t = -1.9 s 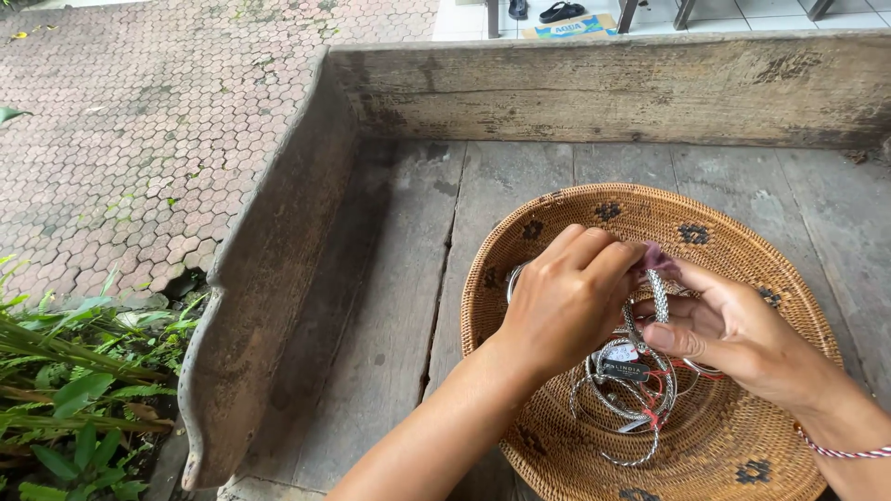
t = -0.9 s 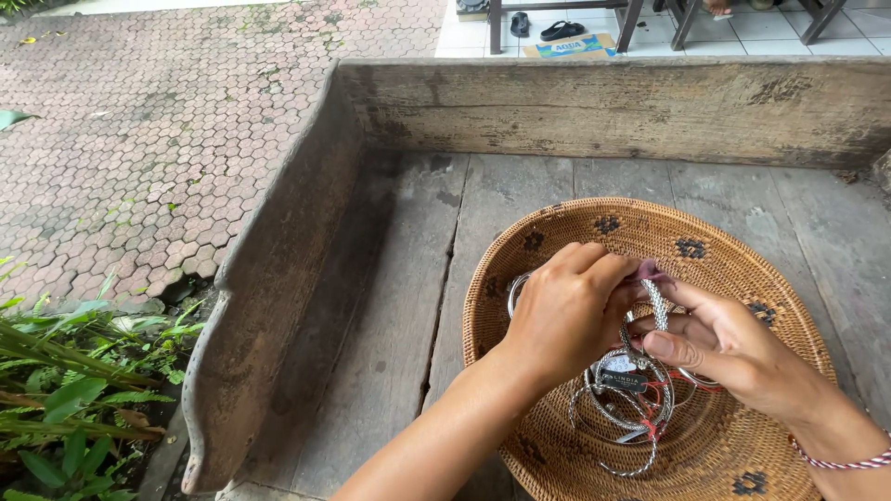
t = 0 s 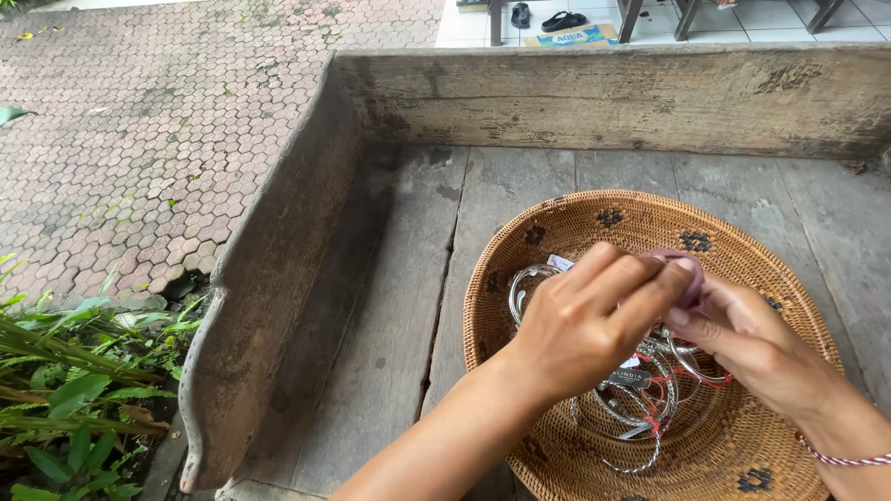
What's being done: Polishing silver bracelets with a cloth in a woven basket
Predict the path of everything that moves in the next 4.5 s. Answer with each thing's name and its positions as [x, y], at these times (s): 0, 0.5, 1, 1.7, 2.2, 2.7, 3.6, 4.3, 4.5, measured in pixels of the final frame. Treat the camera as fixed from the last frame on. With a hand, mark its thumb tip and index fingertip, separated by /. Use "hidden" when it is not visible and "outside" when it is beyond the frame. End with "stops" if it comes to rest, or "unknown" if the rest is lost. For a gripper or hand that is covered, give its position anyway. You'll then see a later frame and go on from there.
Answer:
thick braided silver bracelet: [663, 331] [653, 334] [628, 311] [635, 233] [629, 270] [658, 290] [654, 300] [653, 297] [650, 308]
small purple polishing cloth: [686, 277] [681, 279] [674, 241] [657, 192] [664, 199] [656, 257] [663, 270] [646, 267] [675, 277]
left hand: [670, 290]/[689, 265] [669, 291]/[681, 266] [664, 246]/[675, 226] [634, 184]/[661, 184] [651, 204]/[673, 186] [643, 268]/[651, 249] [650, 274]/[667, 256] [648, 287]/[609, 289] [654, 280]/[669, 262]
right hand: [668, 315]/[639, 264] [655, 329]/[635, 308] [644, 293]/[614, 270] [623, 257]/[594, 216] [639, 237]/[619, 236] [660, 317]/[626, 292] [654, 317]/[631, 296] [648, 323]/[611, 289] [654, 315]/[632, 302]

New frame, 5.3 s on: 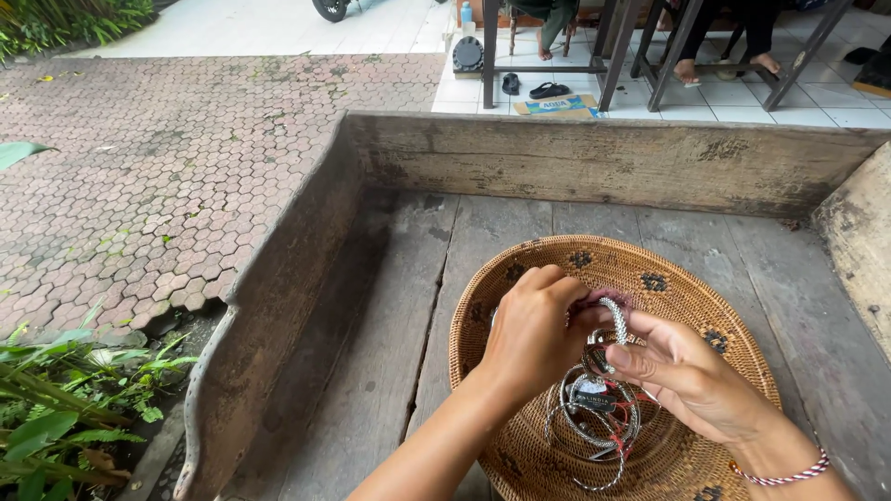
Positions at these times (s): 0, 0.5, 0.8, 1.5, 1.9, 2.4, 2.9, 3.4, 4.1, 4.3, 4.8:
thick braided silver bracelet: [614, 328] [614, 329] [615, 338] [617, 338] [617, 346] [617, 333] [621, 334] [621, 332] [618, 371] [616, 331] [618, 331]
small purple polishing cloth: [606, 298] [606, 298] [620, 306] [624, 306] [630, 308] [616, 298] [618, 301] [616, 302] [631, 318] [607, 295] [613, 299]
left hand: [603, 312]/[583, 309] [602, 310]/[581, 309] [608, 308]/[608, 297] [597, 306]/[613, 293] [617, 313]/[621, 302] [591, 302]/[596, 295] [600, 311]/[607, 293] [612, 313]/[607, 293] [626, 313]/[616, 311] [597, 302]/[578, 303] [597, 305]/[587, 308]
right hand: [609, 356]/[586, 316] [608, 360]/[585, 314] [617, 343]/[600, 336] [604, 365]/[592, 313] [606, 370]/[600, 322] [619, 353]/[594, 309] [616, 347]/[590, 311] [617, 342]/[594, 320] [616, 349]/[595, 330] [609, 371]/[591, 303] [615, 351]/[591, 301]

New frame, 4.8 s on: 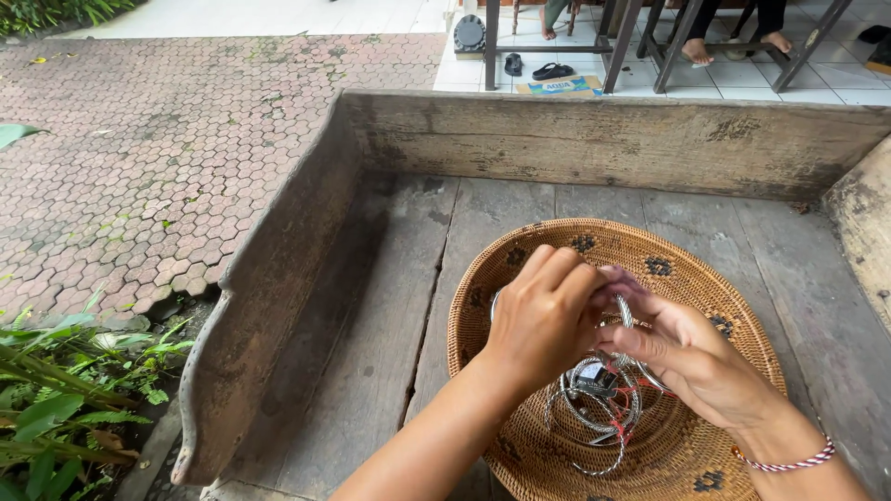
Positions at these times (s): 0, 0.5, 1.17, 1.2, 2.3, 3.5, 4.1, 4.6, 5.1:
thick braided silver bracelet: [624, 317] [627, 324] [622, 312] [621, 311] [609, 272] [609, 298] [599, 291] [607, 305] [609, 309]
small purple polishing cloth: [620, 284] [631, 289] [610, 281] [605, 281] [562, 251] [604, 277] [580, 270] [603, 261] [606, 262]
left hand: [603, 290]/[592, 293] [589, 295]/[610, 287] [609, 304]/[585, 288] [599, 292]/[575, 289] [564, 256]/[541, 266] [604, 287]/[613, 274] [586, 271]/[580, 260] [619, 304]/[628, 268] [609, 294]/[621, 269]
right hand: [620, 337]/[596, 287] [626, 326]/[599, 297] [621, 342]/[590, 292] [620, 344]/[589, 289] [635, 309]/[613, 304] [615, 312]/[597, 342] [619, 312]/[594, 322] [621, 309]/[604, 328] [625, 306]/[613, 329]

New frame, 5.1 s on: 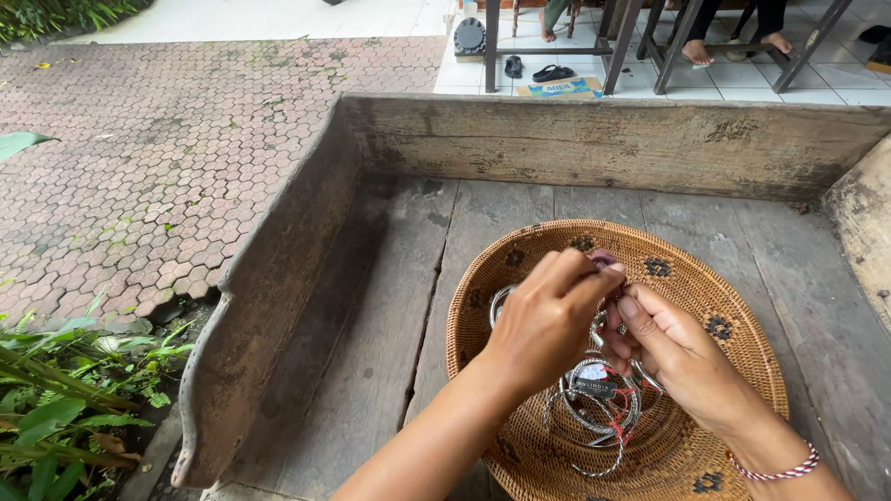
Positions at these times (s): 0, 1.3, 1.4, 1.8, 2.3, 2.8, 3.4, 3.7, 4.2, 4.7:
thick braided silver bracelet: [607, 309] [599, 282] [603, 290] [598, 282] [598, 285] [606, 307] [596, 285] [605, 304] [603, 297] [597, 288]
small purple polishing cloth: [603, 262] [568, 264] [585, 272] [566, 268] [574, 273] [606, 289] [571, 274] [604, 287] [594, 286] [576, 276]
left hand: [606, 293]/[617, 268] [558, 271]/[575, 254] [572, 278]/[591, 258] [563, 274]/[575, 253] [562, 274]/[581, 256] [600, 292]/[615, 276] [559, 281]/[576, 255] [591, 292]/[609, 265] [574, 290]/[601, 266] [565, 282]/[582, 255]

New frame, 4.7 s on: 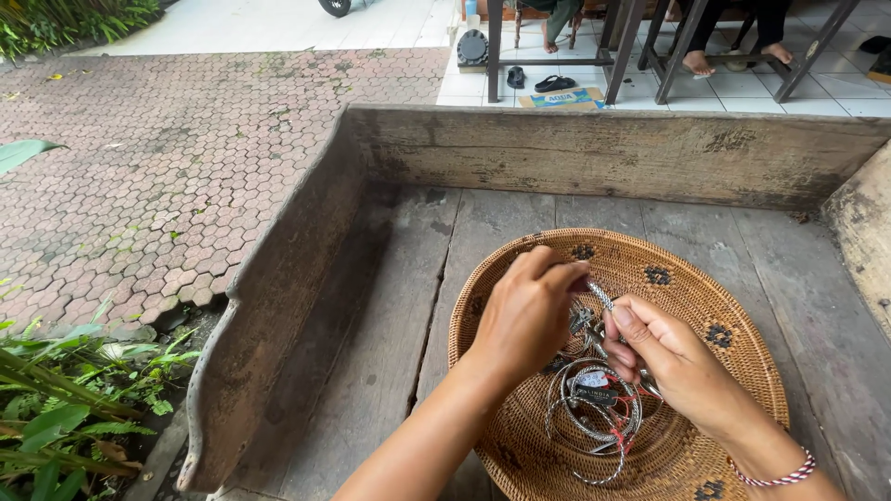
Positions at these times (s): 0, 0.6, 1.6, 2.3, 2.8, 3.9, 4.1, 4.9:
small purple polishing cloth: [578, 283] [576, 283] [576, 286] [590, 290] [592, 289] [602, 296] [590, 291] [601, 293]
left hand: [567, 288]/[583, 262] [569, 283]/[576, 262] [553, 289]/[576, 265] [579, 289]/[593, 271] [583, 291]/[596, 270] [596, 298]/[604, 276] [570, 293]/[592, 275] [588, 301]/[603, 276]

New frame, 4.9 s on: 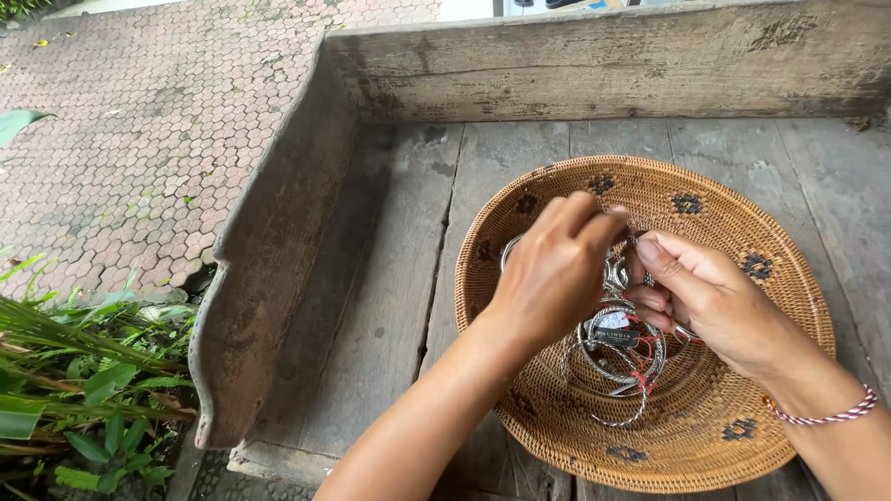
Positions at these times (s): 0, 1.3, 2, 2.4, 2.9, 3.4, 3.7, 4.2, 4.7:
thick braided silver bracelet: [626, 248] [622, 236] [624, 237] [617, 231] [624, 239] [629, 244] [626, 232] [621, 222] [625, 216]
small purple polishing cloth: [620, 230] [600, 226] [607, 225] [590, 231] [605, 225] [618, 230] [606, 217] [591, 222] [594, 213]
left hand: [605, 240]/[622, 211] [584, 227]/[601, 210] [606, 228]/[611, 210] [569, 233]/[585, 208] [587, 229]/[607, 209] [598, 235]/[621, 210] [589, 228]/[607, 207] [583, 230]/[588, 217] [583, 220]/[589, 197]

